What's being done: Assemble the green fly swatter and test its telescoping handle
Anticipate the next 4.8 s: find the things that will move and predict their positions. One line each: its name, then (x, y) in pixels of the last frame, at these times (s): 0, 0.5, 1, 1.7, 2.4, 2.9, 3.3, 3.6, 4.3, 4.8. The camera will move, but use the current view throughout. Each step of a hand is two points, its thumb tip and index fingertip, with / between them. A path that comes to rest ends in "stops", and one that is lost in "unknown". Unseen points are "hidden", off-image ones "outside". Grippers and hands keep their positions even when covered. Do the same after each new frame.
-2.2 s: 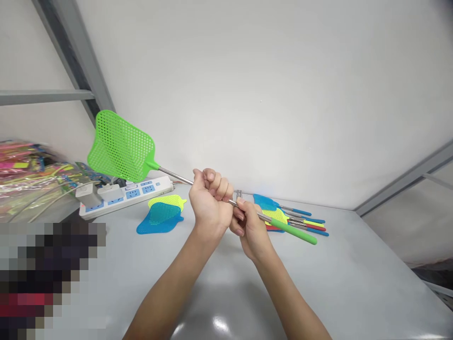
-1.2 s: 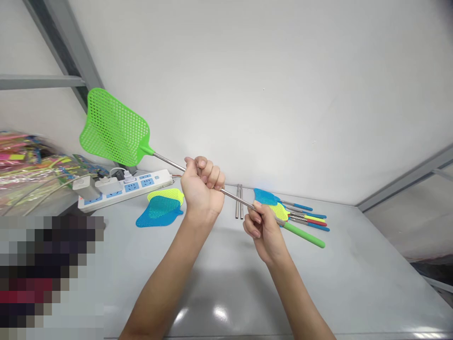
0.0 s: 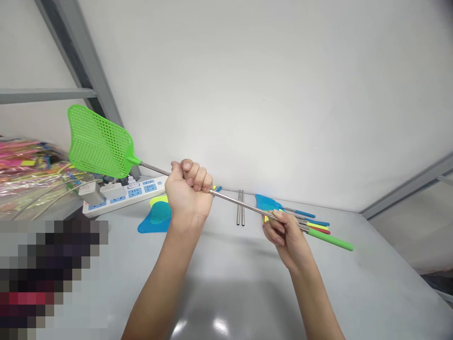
green telescoping fly swatter: (215, 194) (222, 189) (228, 189) (204, 193) (216, 197) (239, 193) (258, 182) (260, 177) (255, 181) (242, 193)
left hand: (177, 159)/(185, 169) (187, 159)/(195, 169) (195, 162)/(199, 171) (222, 174)/(228, 187) (235, 180)/(241, 192) (244, 173)/(251, 183) (244, 167)/(257, 180) (195, 144)/(209, 163) (270, 185)/(277, 201) (265, 190)/(271, 213)
right hand: (275, 210)/(287, 231) (276, 201)/(287, 219) (278, 193)/(287, 214) (263, 188)/(267, 212) (263, 191)/(262, 221) (266, 191)/(266, 214) (285, 183)/(283, 204) (298, 181)/(296, 202) (283, 184)/(283, 205) (268, 188)/(272, 214)

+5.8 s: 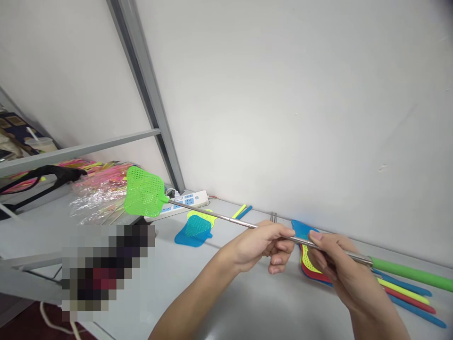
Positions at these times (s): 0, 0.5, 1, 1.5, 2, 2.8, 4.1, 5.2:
green telescoping fly swatter: (282, 235) (289, 237) (287, 235) (278, 230) (281, 228) (290, 212) (278, 224) (282, 233)
left hand: (295, 233)/(276, 245) (293, 232)/(272, 243) (286, 228)/(266, 241) (278, 224)/(259, 237) (277, 216)/(266, 239) (186, 171)/(187, 205) (296, 225)/(307, 255) (284, 216)/(279, 252)
right hand: (309, 232)/(329, 270) (321, 235)/(341, 275) (330, 232)/(352, 275) (324, 230)/(342, 270) (322, 229)/(327, 264) (350, 226)/(353, 256) (316, 222)/(316, 255) (304, 228)/(319, 264)

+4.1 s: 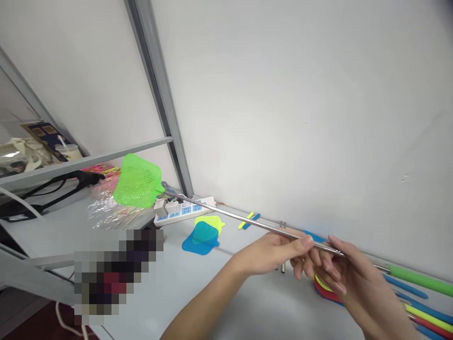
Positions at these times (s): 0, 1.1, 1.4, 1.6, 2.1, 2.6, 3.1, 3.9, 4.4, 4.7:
green telescoping fly swatter: (290, 236) (295, 246) (293, 245) (257, 231) (253, 230) (255, 229) (259, 232) (257, 229) (254, 224) (263, 230)
left hand: (310, 239)/(323, 273) (296, 228)/(292, 267) (289, 222)/(284, 265) (291, 221)/(281, 265) (288, 225)/(274, 263) (280, 221)/(263, 257) (265, 214)/(251, 256) (255, 209)/(241, 251) (286, 220)/(276, 257) (305, 228)/(297, 263)
right hand: (331, 236)/(333, 273) (319, 242)/(337, 283) (322, 244)/(341, 283) (322, 242)/(341, 282) (338, 249)/(359, 288) (346, 247)/(369, 290) (354, 252)/(378, 295) (368, 255)/(393, 301) (375, 244)/(409, 299) (369, 242)/(398, 297)

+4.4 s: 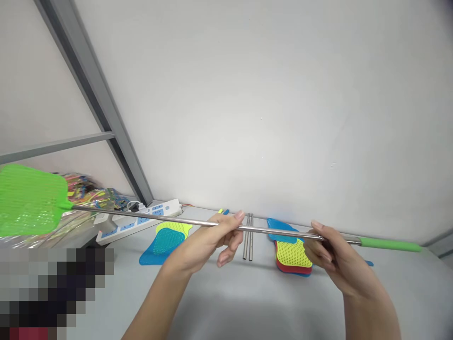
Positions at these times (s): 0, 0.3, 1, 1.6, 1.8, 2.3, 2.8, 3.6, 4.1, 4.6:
green telescoping fly swatter: (212, 224) (222, 228) (208, 224) (207, 222) (206, 222) (204, 221) (206, 223) (214, 225) (220, 227) (220, 225)
left hand: (242, 214)/(232, 252) (259, 219)/(252, 253) (264, 224)/(251, 250) (259, 224)/(240, 245) (257, 224)/(238, 244) (251, 221)/(230, 239) (250, 223)/(227, 240) (252, 223)/(229, 242) (245, 222)/(221, 242) (239, 219)/(216, 242)
right hand: (312, 222)/(334, 260) (309, 221)/(326, 262) (269, 226)/(281, 259) (277, 227)/(296, 256) (281, 228)/(300, 255) (288, 228)/(309, 255) (291, 229)/(315, 258) (302, 227)/(323, 259) (309, 228)/(333, 258) (323, 227)/(349, 261)

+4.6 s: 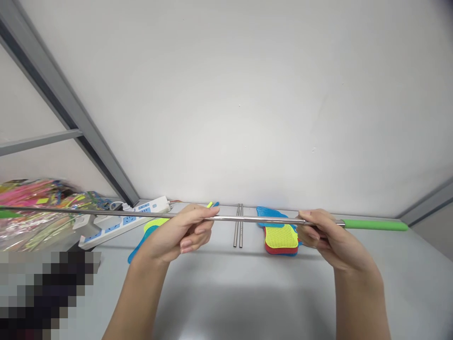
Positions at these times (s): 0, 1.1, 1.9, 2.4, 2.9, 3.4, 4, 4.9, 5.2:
green telescoping fly swatter: (198, 217) (206, 218) (214, 214) (235, 202) (281, 208) (308, 216) (313, 223) (315, 225) (317, 225)
left hand: (217, 209)/(194, 234) (204, 209)/(176, 233) (212, 205)/(196, 231) (188, 184)/(200, 187) (223, 195)/(235, 205) (225, 194)/(241, 211) (224, 208)/(224, 240) (228, 208)/(229, 241) (230, 208)/(230, 242)
right hand: (299, 210)/(321, 238) (319, 210)/(343, 241) (330, 203)/(352, 226) (368, 202)/(373, 220) (283, 195)/(278, 208) (291, 200)/(283, 219) (294, 211)/(298, 251) (283, 211)/(282, 252) (279, 211)/(277, 253)

